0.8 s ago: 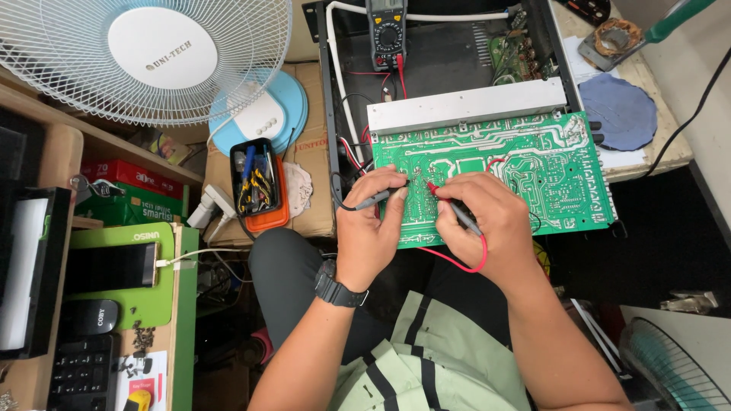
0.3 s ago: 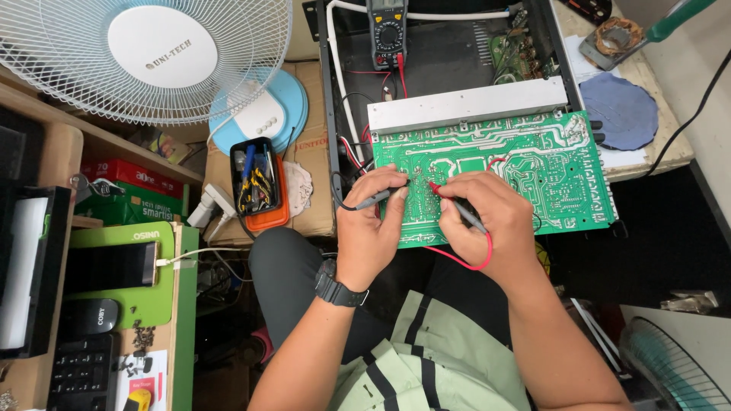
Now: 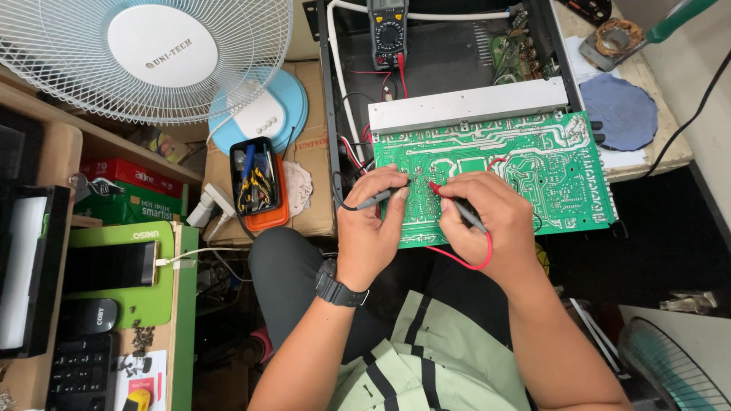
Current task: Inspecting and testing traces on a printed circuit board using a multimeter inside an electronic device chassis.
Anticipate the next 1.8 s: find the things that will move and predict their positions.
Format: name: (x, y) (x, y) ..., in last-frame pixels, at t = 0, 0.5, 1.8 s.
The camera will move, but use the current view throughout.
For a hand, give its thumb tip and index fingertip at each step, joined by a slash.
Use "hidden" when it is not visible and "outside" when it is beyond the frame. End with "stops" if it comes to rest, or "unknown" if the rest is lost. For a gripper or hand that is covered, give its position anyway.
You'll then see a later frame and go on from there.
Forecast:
right hand: (451, 197)/(441, 195) (450, 197)/(440, 194) (439, 187)/(435, 190)

